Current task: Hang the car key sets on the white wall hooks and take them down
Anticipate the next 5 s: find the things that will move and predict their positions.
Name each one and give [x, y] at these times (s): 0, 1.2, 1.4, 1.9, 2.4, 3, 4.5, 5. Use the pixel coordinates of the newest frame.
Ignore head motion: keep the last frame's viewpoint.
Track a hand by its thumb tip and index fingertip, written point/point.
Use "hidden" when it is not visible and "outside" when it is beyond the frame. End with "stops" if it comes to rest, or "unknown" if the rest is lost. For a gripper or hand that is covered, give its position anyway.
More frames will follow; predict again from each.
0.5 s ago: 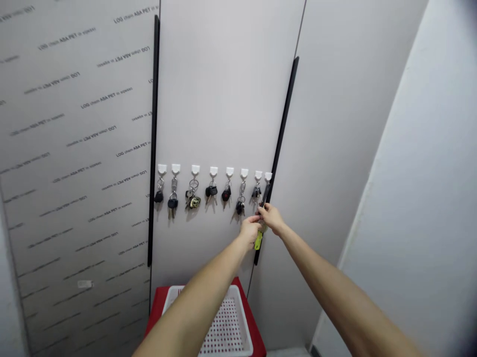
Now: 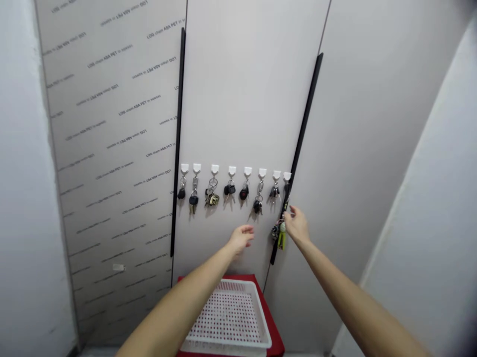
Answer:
black key set on small ring: [181, 192] [181, 192] [181, 189] [181, 179] [181, 168] [200, 244] [212, 305] [212, 305]
black and silver keys on metal clip: [194, 197] [192, 196] [194, 197] [193, 188] [186, 170] [203, 246] [222, 311] [222, 311]
key set with brass ornament: [212, 197] [212, 197] [211, 196] [212, 195] [216, 175] [215, 247] [242, 315] [242, 315]
key set with black heads: [230, 190] [230, 190] [230, 190] [230, 190] [230, 190] [230, 190] [230, 190] [232, 180]
key set with dark oval fob: [244, 192] [244, 192] [244, 192] [244, 192] [244, 192] [244, 192] [244, 192] [249, 182]
left hand: [254, 239]/[254, 229] [195, 207]/[190, 187] [189, 194]/[186, 183] [188, 190]/[190, 191] [179, 158]/[181, 159] [204, 230]/[205, 232] [222, 215]/[218, 208] [232, 185]/[232, 190]
right hand: [285, 214]/[285, 209] [212, 208]/[214, 196] [209, 192]/[212, 189] [210, 190]/[212, 194] [215, 166]/[215, 173] [215, 236]/[214, 240] [245, 210]/[246, 204] [251, 183]/[249, 188]

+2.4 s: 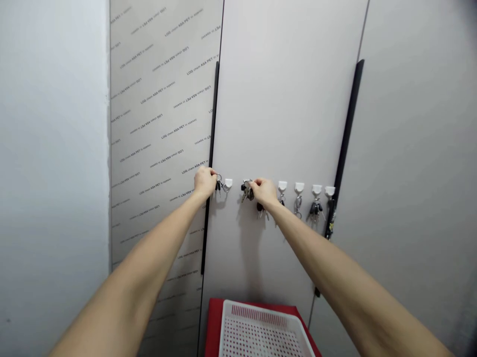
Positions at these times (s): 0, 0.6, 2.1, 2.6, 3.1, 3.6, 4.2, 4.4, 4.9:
black key set on small ring: [216, 184] [239, 266] [257, 343] [257, 343] [257, 343] hidden hidden hidden hidden
black and silver keys on metal clip: [220, 186] [243, 269] [272, 353] [272, 353] [272, 353] hidden hidden hidden hidden
key set with brass ornament: [247, 190] [251, 269] outside stops
key set with black heads: [261, 207] [261, 207] [261, 207] [266, 196] [267, 270] [277, 331] hidden hidden hidden
key set with dark oval fob: [282, 202] [282, 202] [282, 202] [286, 198] [276, 269] [286, 335] hidden hidden hidden
black keys on long metal clip: [298, 207] [298, 207] [298, 207] [298, 207] [298, 207] [298, 207] [310, 221] [312, 220] [304, 268]
bunch of small black keys: [315, 208] [315, 208] [315, 208] [315, 208] [315, 208] [315, 208] [314, 207] [317, 204] [304, 251]
left hand: [215, 175]/[216, 176] [242, 251]/[243, 253] [258, 234]/[252, 226] [267, 202]/[267, 207] [265, 277]/[268, 279] [271, 332]/[271, 330] [307, 212]/[303, 214] [306, 204]/[305, 207] [301, 250]/[299, 257]
right hand: [251, 183]/[250, 189] [254, 258]/[253, 263] [285, 230]/[285, 223] [289, 199]/[286, 205] [282, 273]/[281, 280] [297, 323]/[295, 330] [319, 212]/[321, 213] [323, 207]/[324, 211] [312, 257]/[312, 261]

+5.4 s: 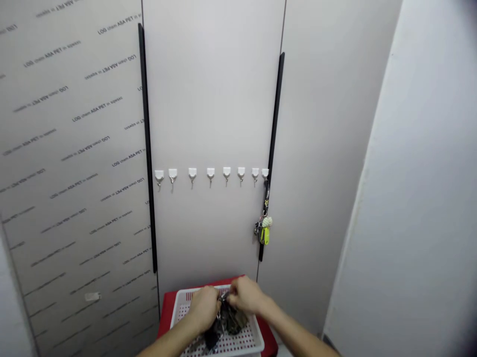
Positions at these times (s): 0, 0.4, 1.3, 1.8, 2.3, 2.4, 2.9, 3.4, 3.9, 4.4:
lanyard key set with green tag: [265, 223] [263, 224] [229, 300] [242, 305] [222, 328] [222, 328] [222, 328] [221, 313] [179, 289] [137, 229]
left hand: [216, 302]/[219, 304] [212, 313]/[216, 315] [189, 319]/[191, 318] [187, 323]/[192, 323] [173, 231]/[183, 263] [173, 224]/[188, 255] [196, 259]/[202, 287] [207, 311]/[210, 305] [198, 244]/[202, 244] [153, 218]/[156, 214]
right hand: [234, 290]/[232, 293] [265, 196]/[268, 197] [236, 257]/[236, 260] [226, 327]/[224, 330] [211, 229]/[209, 257] [211, 221]/[207, 247] [205, 281]/[216, 289] [221, 291]/[219, 296] [184, 219]/[190, 227] [149, 187]/[158, 194]

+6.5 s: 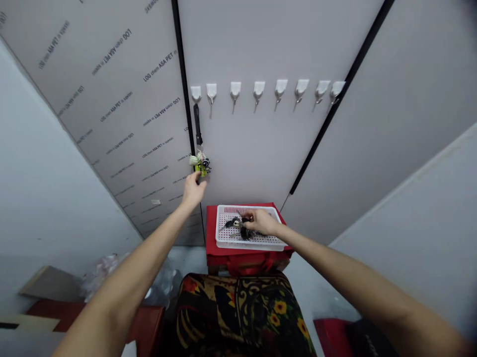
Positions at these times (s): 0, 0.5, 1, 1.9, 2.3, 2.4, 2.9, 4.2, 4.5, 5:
black key set on small ring: hidden hidden hidden hidden hidden hidden hidden hidden [234, 203] [231, 108]
black and silver keys on metal clip: [247, 219] [240, 199] [236, 192] [222, 188] [221, 188] [221, 181] [209, 121] [210, 137] stops
left hand: [205, 184]/[202, 174] [241, 211]/[243, 210] [235, 199]/[234, 200] [223, 188]/[223, 186] [220, 179]/[220, 172] [223, 167]/[228, 169] [212, 107]/[215, 116] [217, 185]/[217, 176] [236, 198]/[237, 193] [231, 109]/[234, 110]
right hand: [246, 225]/[240, 220] [246, 187]/[245, 183] [244, 181]/[243, 177] [230, 198]/[229, 187] [231, 174]/[230, 175] [228, 164]/[226, 164] [212, 104]/[209, 106] [237, 218]/[237, 222] [234, 188]/[233, 192] [236, 96]/[234, 93]

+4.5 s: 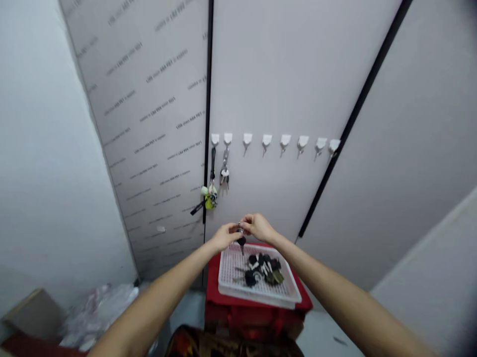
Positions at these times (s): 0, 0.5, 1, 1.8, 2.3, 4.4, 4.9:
black key set on small ring: [241, 239] [244, 154] [244, 160] stops
left hand: [244, 234]/[245, 228] [244, 153]/[246, 153] [243, 168]/[243, 168] [241, 248]/[241, 243] [264, 245]/[262, 233] unknown
right hand: [242, 223]/[240, 227] [248, 144]/[247, 141] [253, 153]/[251, 151] [270, 259]/[263, 257] [264, 231]/[264, 235] unknown

